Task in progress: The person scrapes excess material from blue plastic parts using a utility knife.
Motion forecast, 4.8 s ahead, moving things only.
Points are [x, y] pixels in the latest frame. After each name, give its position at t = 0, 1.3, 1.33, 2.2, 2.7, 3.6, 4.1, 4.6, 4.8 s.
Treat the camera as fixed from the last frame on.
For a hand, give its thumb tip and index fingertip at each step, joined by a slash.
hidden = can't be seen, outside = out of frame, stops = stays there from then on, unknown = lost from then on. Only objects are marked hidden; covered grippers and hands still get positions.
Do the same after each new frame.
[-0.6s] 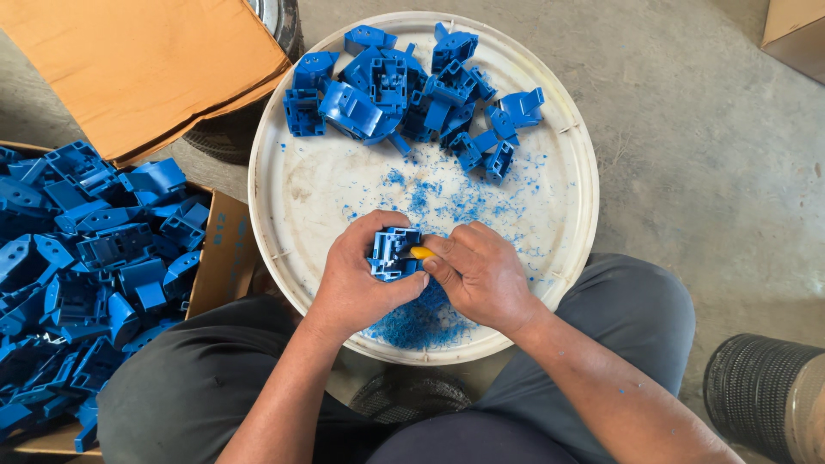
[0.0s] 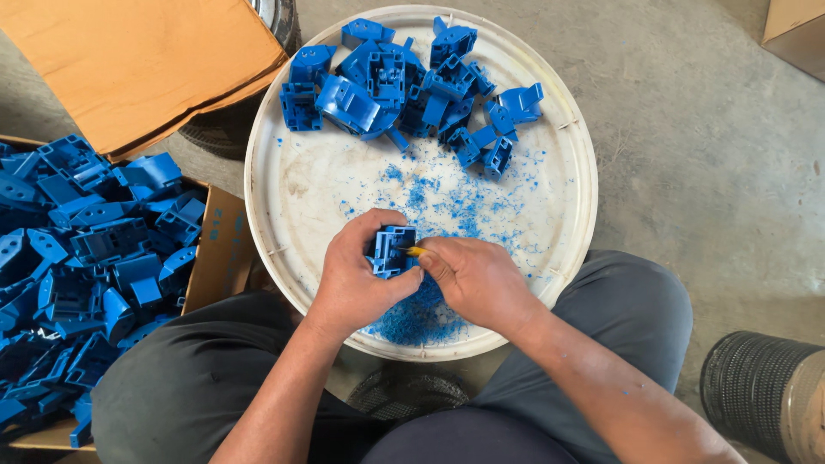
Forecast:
blue plastic part: [393, 251] [388, 260] [388, 260] [392, 261] [390, 255] [394, 263] [365, 240] [455, 242] [438, 238]
yellow utility knife: [415, 251] [424, 263] [424, 263] [420, 267] [422, 259] [420, 270] [472, 220] [484, 231] [493, 229]
left hand: [417, 272]/[405, 227] [406, 289]/[408, 239] [407, 289]/[408, 239] [410, 288]/[409, 239] [413, 284]/[409, 236] [413, 294]/[412, 244] [374, 267]/[368, 214] [454, 283]/[461, 222] [463, 287]/[421, 213]
right hand: [420, 257]/[424, 256] [420, 278]/[423, 257] [420, 278]/[423, 258] [418, 280]/[424, 260] [425, 268]/[427, 262] [425, 277]/[426, 272] [473, 233]/[459, 219] [460, 246]/[451, 230] [474, 243]/[465, 250]

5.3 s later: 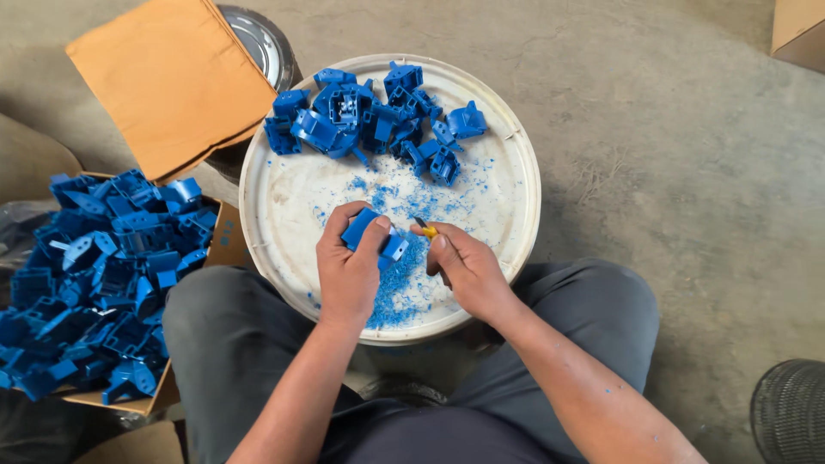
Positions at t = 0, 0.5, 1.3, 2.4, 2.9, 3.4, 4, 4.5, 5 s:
blue plastic part: [374, 235] [373, 245] [389, 259] [412, 280] [414, 281] [414, 282] [418, 283] [424, 279] [435, 261]
yellow utility knife: [428, 231] [422, 241] [425, 263] [436, 265] [436, 263] [437, 264] [439, 267] [451, 268] [463, 246]
left hand: [383, 222]/[377, 215] [372, 236]/[360, 218] [388, 241]/[377, 221] [411, 258]/[413, 249] [412, 256]/[415, 255] [414, 256]/[415, 253] [416, 253]/[415, 253] [421, 251]/[422, 252] [432, 241]/[435, 243]
right hand: [433, 241]/[414, 234] [417, 253]/[411, 244] [401, 277]/[430, 271] [407, 283]/[441, 272] [405, 277]/[441, 269] [405, 279]/[442, 270] [408, 277]/[447, 274] [422, 276]/[457, 280] [441, 262]/[443, 245]

